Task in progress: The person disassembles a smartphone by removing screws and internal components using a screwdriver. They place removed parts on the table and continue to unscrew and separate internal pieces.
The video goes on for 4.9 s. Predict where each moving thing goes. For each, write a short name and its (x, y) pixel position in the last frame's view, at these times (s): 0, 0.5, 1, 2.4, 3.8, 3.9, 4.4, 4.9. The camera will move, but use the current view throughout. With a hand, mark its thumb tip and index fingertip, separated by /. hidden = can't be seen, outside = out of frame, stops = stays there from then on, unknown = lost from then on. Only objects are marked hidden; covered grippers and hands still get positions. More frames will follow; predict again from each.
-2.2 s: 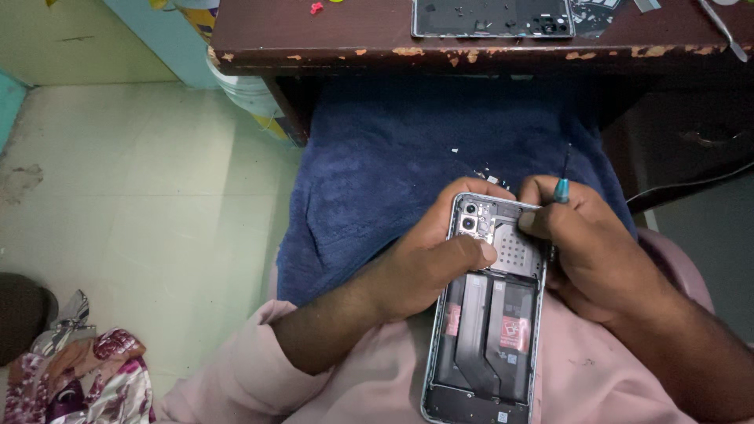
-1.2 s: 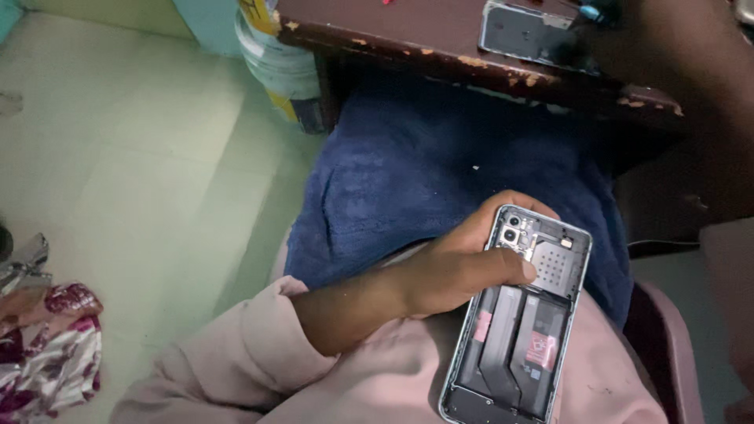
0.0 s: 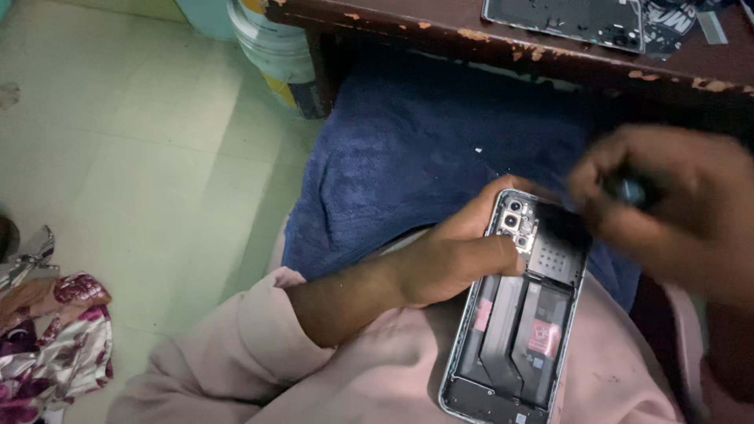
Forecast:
teal precision screwdriver: (624, 188) (568, 288) (562, 290) (689, 192) (597, 255) (614, 251) (635, 261) (631, 251)
right hand: (591, 212)/(588, 192) (559, 291)/(538, 256) (553, 295)/(537, 260) (683, 211)/(641, 222) (559, 287)/(632, 198) (563, 287)/(653, 207) (597, 288)/(650, 210) (590, 268)/(636, 194)

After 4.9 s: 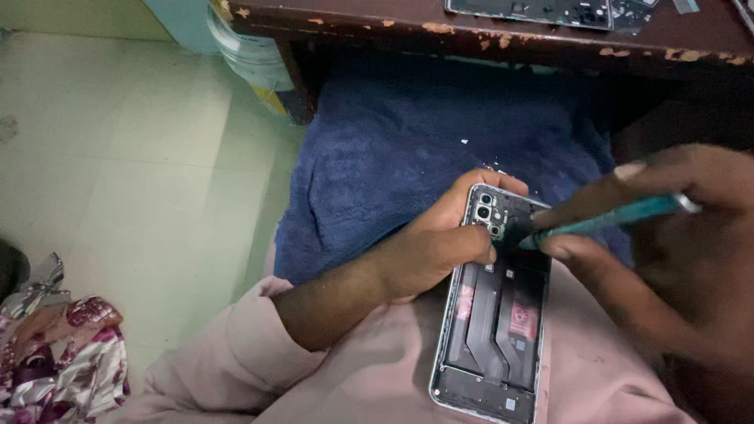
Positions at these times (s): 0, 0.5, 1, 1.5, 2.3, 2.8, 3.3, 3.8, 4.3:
teal precision screwdriver: (598, 223) (598, 230) (592, 222) (587, 231) (597, 223) outside hidden hidden hidden
left hand: (485, 249)/(518, 191) (490, 249)/(524, 192) (492, 246)/(523, 191) (496, 263)/(522, 194) (488, 258)/(521, 189) (485, 259)/(521, 188) (490, 258)/(525, 190) stops
right hand: (562, 244)/(597, 165) (566, 252)/(596, 183) (539, 247)/(616, 152) (546, 251)/(621, 183) (536, 243)/(575, 181) (653, 25)/(644, 51) outside (562, 7)/outside (563, 13)/outside

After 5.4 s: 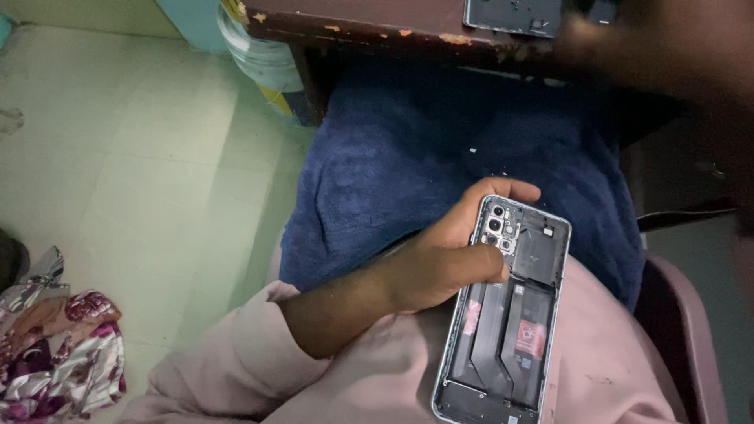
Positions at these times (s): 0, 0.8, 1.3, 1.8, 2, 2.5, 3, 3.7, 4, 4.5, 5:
teal precision screwdriver: hidden (533, 195) (504, 217) (508, 167) (535, 113) (657, 177) (632, 176) (583, 177) (558, 189) (579, 161) (570, 167)
left hand: (495, 266)/(528, 193) (499, 265)/(514, 180) (499, 261)/(516, 198) (504, 275)/(525, 228) (501, 260)/(540, 210) (486, 209)/(553, 207) (483, 211)/(539, 212) (508, 270)/(532, 226) (506, 275)/(537, 219) (505, 276)/(536, 228) (507, 273)/(533, 225)
right hand: (565, 108)/(559, 88) (529, 224)/(480, 182) (528, 236)/(479, 205) (487, 233)/(490, 209) (522, 133)/(520, 153) (672, 183)/(636, 189) (568, 185)/(580, 156) (556, 209)/(605, 112) (532, 215)/(573, 135) (523, 199)/(602, 98) (523, 202)/(577, 129)

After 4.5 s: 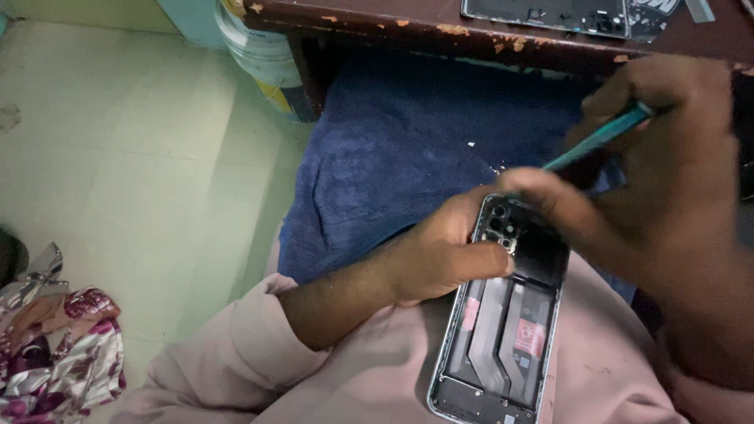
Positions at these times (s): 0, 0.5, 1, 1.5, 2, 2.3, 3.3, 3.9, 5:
smartphone with exposed internals: (498, 313) (501, 316) (498, 314) (499, 314) (496, 314) (499, 315) (495, 300) (495, 301) (497, 215)
teal precision screwdriver: (583, 147) (573, 153) (569, 163) (557, 161) (552, 158) (566, 152) outside outside (744, 131)
left hand: (506, 266)/(538, 218) (509, 263)/(535, 216) (511, 261)/(535, 228) (509, 264)/(542, 214) (508, 264)/(540, 213) (505, 264)/(537, 217) (504, 251)/(539, 200) (501, 253)/(540, 201) (476, 167)/(556, 111)
right hand: (526, 187)/(607, 80) (525, 191)/(582, 112) (531, 193)/(585, 100) (512, 191)/(563, 100) (511, 192)/(563, 106) (524, 191)/(581, 88) outside outside (648, 136)/(637, 135)

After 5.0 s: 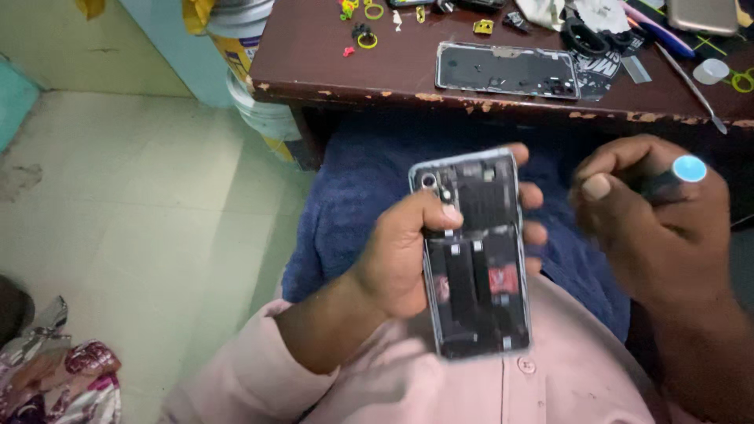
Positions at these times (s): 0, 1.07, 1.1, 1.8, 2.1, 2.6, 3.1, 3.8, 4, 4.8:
smartphone with exposed internals: (472, 256) (489, 266) (488, 267) (485, 267) (469, 265) (446, 310) (444, 309) (443, 310) stops
teal precision screwdriver: (669, 183) (620, 196) (618, 193) (590, 178) (577, 175) (658, 199) (603, 233) (588, 241) (584, 255) (583, 248)
left hand: (450, 215)/(517, 166) (423, 185)/(532, 176) (422, 185)/(532, 177) (421, 179)/(531, 178) (403, 161)/(515, 184) (425, 177)/(490, 238) (434, 177)/(495, 240) (445, 180)/(498, 246) (453, 183)/(505, 250) (452, 181)/(520, 248)
right hand: (595, 186)/(586, 184) (541, 195)/(540, 192) (541, 196)/(539, 194) (535, 186)/(541, 189) (549, 177)/(541, 184) (631, 195)/(637, 198) (575, 231)/(650, 191) (607, 233)/(621, 204) (613, 240)/(605, 220) (604, 249)/(579, 201)

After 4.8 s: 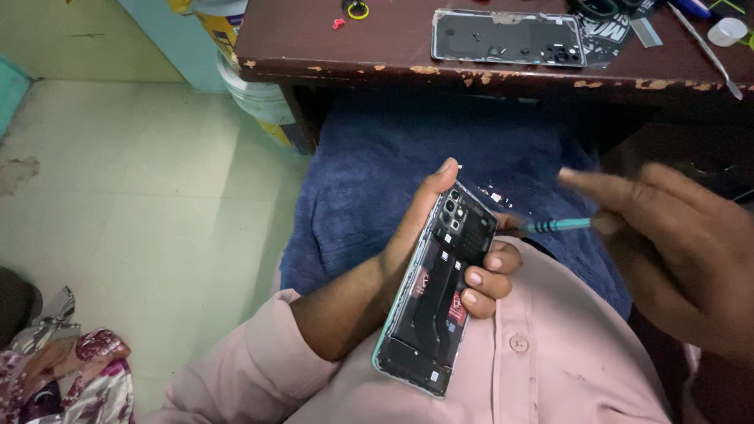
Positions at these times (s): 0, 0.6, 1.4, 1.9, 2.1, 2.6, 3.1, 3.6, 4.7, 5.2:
smartphone with exposed internals: (435, 290) (435, 290) (433, 291) (430, 287) (431, 288) (426, 278) (431, 276) (433, 284) (435, 294) (442, 307)
teal precision screwdriver: (583, 223) (584, 225) (594, 156) hidden hidden hidden (555, 145) (560, 240) (532, 227) (558, 227)
left hand: (446, 159)/(517, 225) (452, 162)/(517, 230) (449, 159)/(526, 230) (444, 158)/(517, 227) (443, 158)/(515, 231) (409, 156)/(500, 195) (412, 151)/(507, 191) (416, 159)/(518, 196) (439, 167)/(525, 190) (453, 174)/(526, 195)
right hand: (605, 223)/(579, 174) (603, 231)/(567, 175) (613, 127)/(625, 69) (526, 29)/(524, 14) (510, 22)/(509, 5) (505, 22)/(508, 7) (511, 163)/(512, 153) (516, 243)/(509, 231) (494, 227)/(492, 210) (506, 224)/(504, 227)

